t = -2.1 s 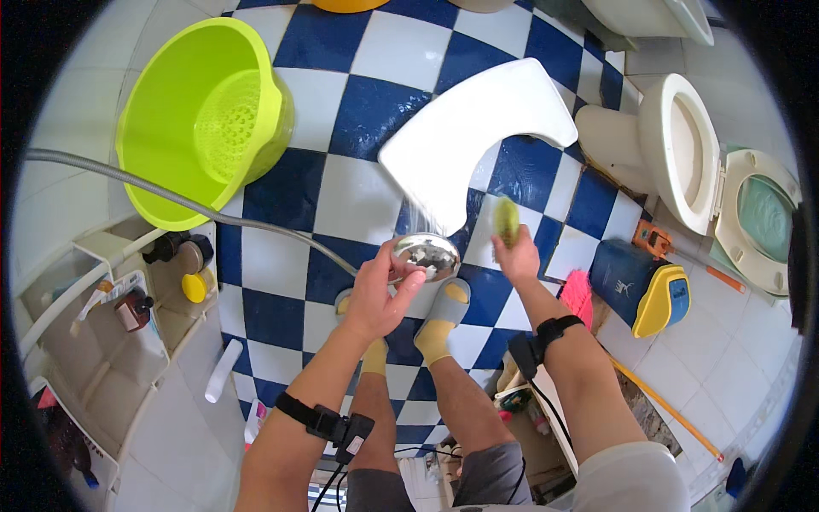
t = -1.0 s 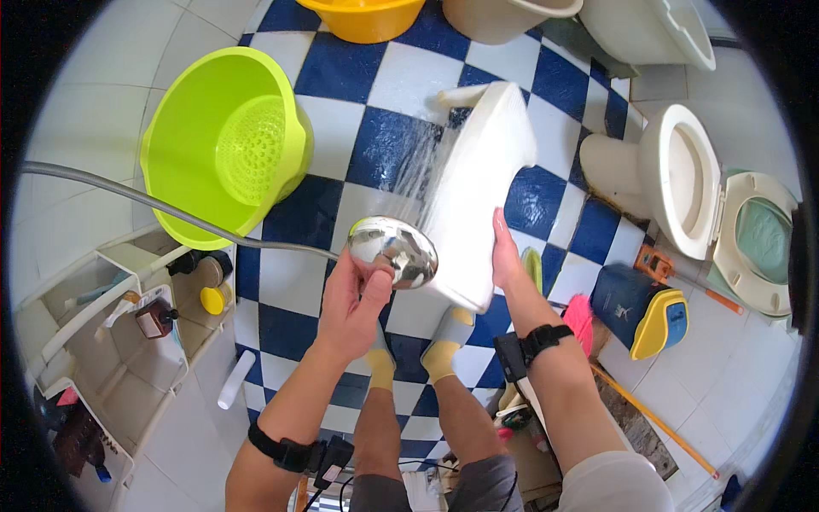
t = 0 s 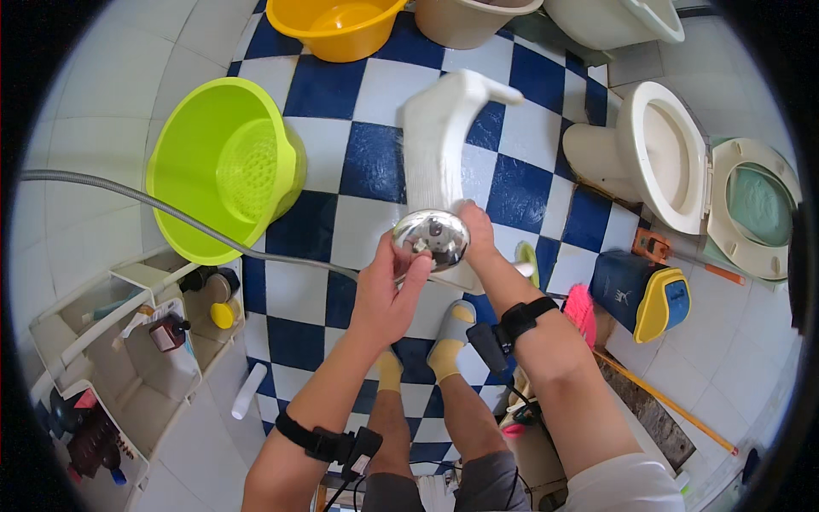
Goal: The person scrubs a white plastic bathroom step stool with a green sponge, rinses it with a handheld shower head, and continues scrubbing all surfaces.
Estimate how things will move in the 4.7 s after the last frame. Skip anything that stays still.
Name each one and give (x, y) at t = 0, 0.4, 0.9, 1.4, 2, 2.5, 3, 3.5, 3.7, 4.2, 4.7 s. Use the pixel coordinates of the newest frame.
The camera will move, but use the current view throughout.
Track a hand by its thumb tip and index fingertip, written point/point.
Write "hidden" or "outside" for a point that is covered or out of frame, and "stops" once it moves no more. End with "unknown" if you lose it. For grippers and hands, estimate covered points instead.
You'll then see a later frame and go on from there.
white plastic step stool: (435, 156) (434, 194) (429, 201) (440, 203) (440, 203) (440, 203) (440, 203) (440, 203) (440, 203) (441, 186) (467, 212)
chrome handheld shower head with hose: (430, 239) (417, 260) (429, 283) (460, 291) (490, 314) (485, 268) (486, 229) (481, 215) (478, 215) (476, 208) (460, 207)
green scrubbing brush: (527, 264) (527, 264) (527, 264) (527, 264) (527, 264) (521, 261) (511, 175) (513, 194) (515, 182) (511, 233) (488, 219)
left hand: (425, 260)/(412, 243) (415, 274)/(403, 265) (425, 296)/(415, 288) (452, 303)/(444, 294) (485, 318)/(480, 305) (477, 273)/(473, 271) (477, 235)/(469, 244) (472, 220)/(468, 231) (469, 219)/(466, 230) (464, 211)/(461, 220) (443, 217)/(442, 206)
right hand: (441, 220)/(462, 213) (466, 226)/(467, 219) (467, 225)/(465, 227) (458, 252)/(442, 248) (526, 292)/(527, 286) (515, 274)/(533, 262) (511, 199)/(520, 175) (517, 208)/(510, 191) (509, 198)/(505, 180) (487, 219)/(491, 210) (494, 227)/(497, 214)

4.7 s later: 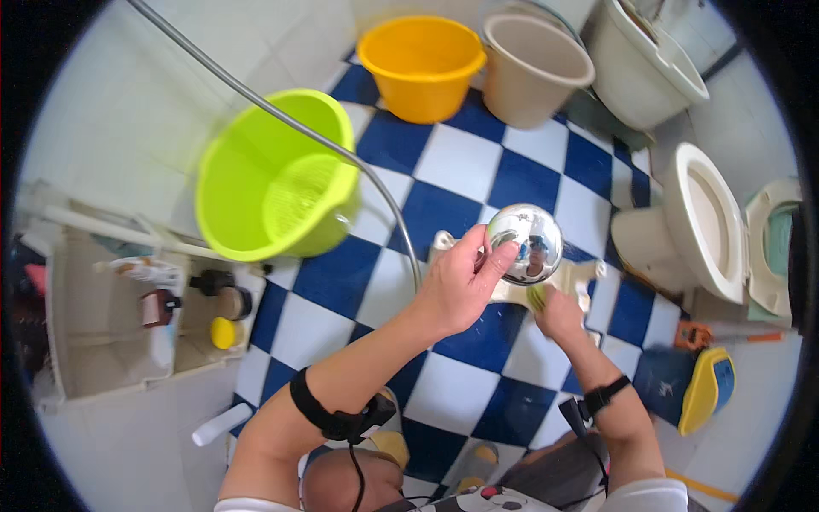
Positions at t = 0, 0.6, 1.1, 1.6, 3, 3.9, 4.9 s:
white plastic step stool: (514, 289) (505, 279) (505, 279) (505, 279) (505, 279) (505, 279) (484, 282)
green scrubbing brush: (536, 298) (561, 301) (627, 298) (637, 368) (617, 421) (615, 315) (596, 328)
right hand: (542, 307)/(546, 295) (554, 323)/(565, 293) (609, 335)/(623, 298) (616, 391)/(634, 361) (601, 440)/(606, 427) (604, 328)/(620, 324) (590, 335)/(598, 318)

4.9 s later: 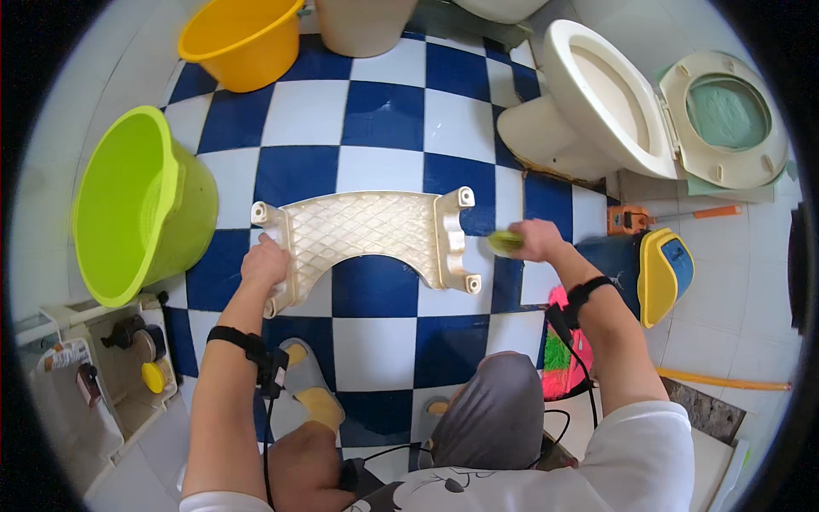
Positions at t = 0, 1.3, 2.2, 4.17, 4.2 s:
white plastic step stool: (363, 228) (346, 227) (346, 227) (304, 213) (295, 214)
green scrubbing brush: (507, 239) (489, 233) (439, 212) (468, 191) (463, 192)
left hand: (282, 252)/(264, 243) (269, 255)/(249, 251) (269, 259)/(250, 253) (234, 227)/(198, 175) (230, 222)/(193, 161)
right hand: (503, 249)/(506, 228) (495, 243)/(497, 236) (448, 231)/(461, 213) (459, 211)/(479, 195) (455, 211)/(475, 196)

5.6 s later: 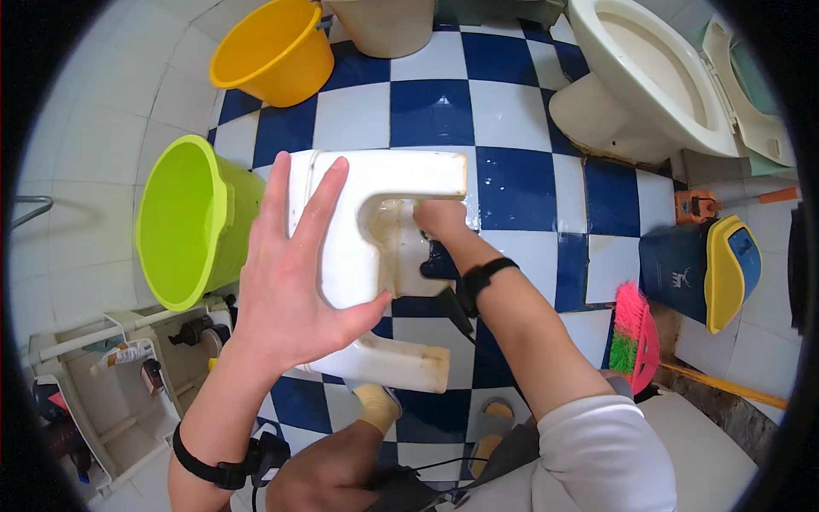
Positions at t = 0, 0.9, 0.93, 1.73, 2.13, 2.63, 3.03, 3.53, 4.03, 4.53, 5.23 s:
white plastic step stool: (361, 243) (360, 239) (364, 241) (404, 239) (402, 233) (341, 230) (350, 237) (360, 232) (346, 233) (353, 230) (362, 223)
green scrubbing brush: hidden (447, 205) (450, 203) (449, 209) (447, 230) (405, 196) (406, 241) (389, 204) (393, 234) (406, 279) (433, 245)
left hand: (365, 293)/(348, 163) (362, 290)/(335, 161) (362, 289)/(333, 159) (403, 289)/(396, 157) (397, 277)/(385, 146) (326, 279)/(284, 166) (349, 280)/(311, 158) (357, 276)/(328, 153) (340, 272)/(310, 151) (327, 262)/(285, 156) (354, 232)/(280, 146)
right hand: (415, 223)/(422, 212) (432, 227)/(449, 214) (440, 219)/(461, 208) (447, 212)/(462, 192) (448, 251)/(458, 233) (410, 217)/(411, 200) (408, 249)/(407, 234) (397, 221)/(395, 209) (404, 244)/(398, 241) (412, 286)/(407, 268) (420, 264)/(421, 239)

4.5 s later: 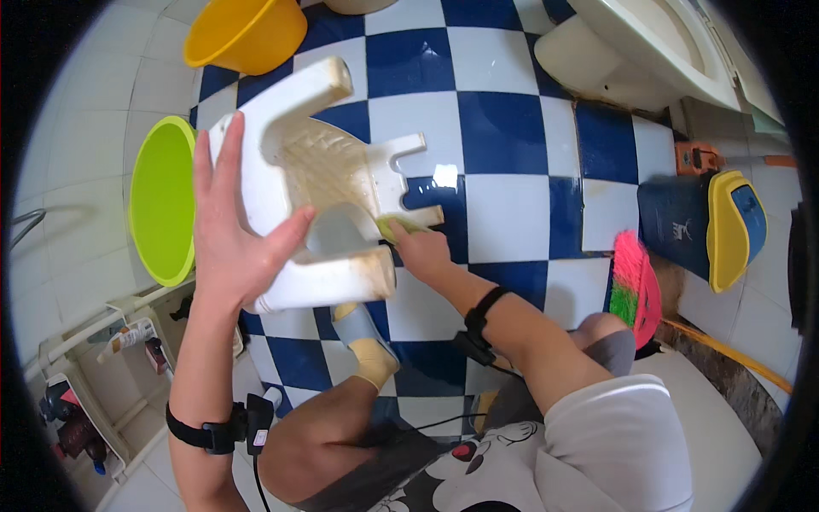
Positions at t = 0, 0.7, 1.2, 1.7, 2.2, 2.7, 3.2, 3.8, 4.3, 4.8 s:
white plastic step stool: (314, 179) (324, 171) (316, 169) (317, 171) (314, 172) (311, 167) (304, 164) (302, 160) (299, 164) (300, 170)
green scrubbing brush: (393, 229) (419, 193) (437, 166) (417, 221) (390, 192) (377, 193) (365, 150) (418, 127) (433, 133) (432, 118)
left hand: (292, 214)/(241, 118) (315, 181)/(236, 109) (307, 169)/(222, 114) (304, 174)/(220, 119) (297, 192)/(228, 116) (293, 208)/(242, 113) (276, 217)/(225, 120) (302, 212)/(245, 106) (268, 219)/(216, 129) (237, 239)/(188, 180)
right hand: (399, 236)/(393, 218) (405, 212)/(405, 188) (431, 183)/(443, 163) (418, 238)/(413, 215) (402, 208)/(389, 198) (388, 194)/(388, 196) (374, 155)/(375, 159) (415, 131)/(425, 120) (420, 125)/(437, 119) (420, 112)/(435, 105)

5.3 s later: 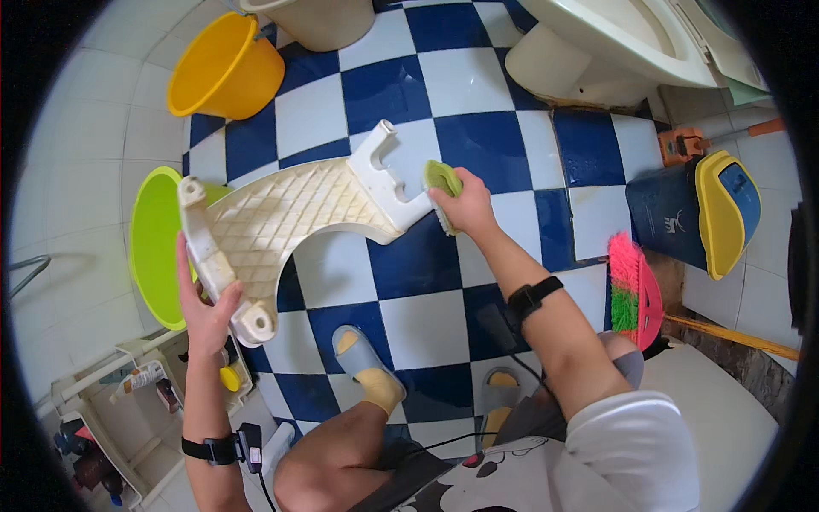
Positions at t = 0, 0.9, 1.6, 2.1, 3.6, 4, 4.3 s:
white plastic step stool: (288, 211) (294, 205) (363, 187) (338, 228) (260, 196) (263, 189) (259, 182)
green scrubbing brush: (443, 189) (398, 206) (416, 228) (428, 244) (332, 159) (344, 148) (365, 142)
left hand: (235, 281)/(183, 230) (264, 283)/(210, 266) (327, 312)/(309, 266) (289, 178)/(276, 121) (252, 286)/(209, 184) (264, 281)/(217, 184) (263, 277)/(215, 172)
right hand: (432, 186)/(447, 170) (409, 218)/(410, 192) (415, 255)/(402, 237) (448, 270)/(423, 251) (339, 177)/(340, 171) (351, 164)/(352, 161) (364, 160)/(370, 150)

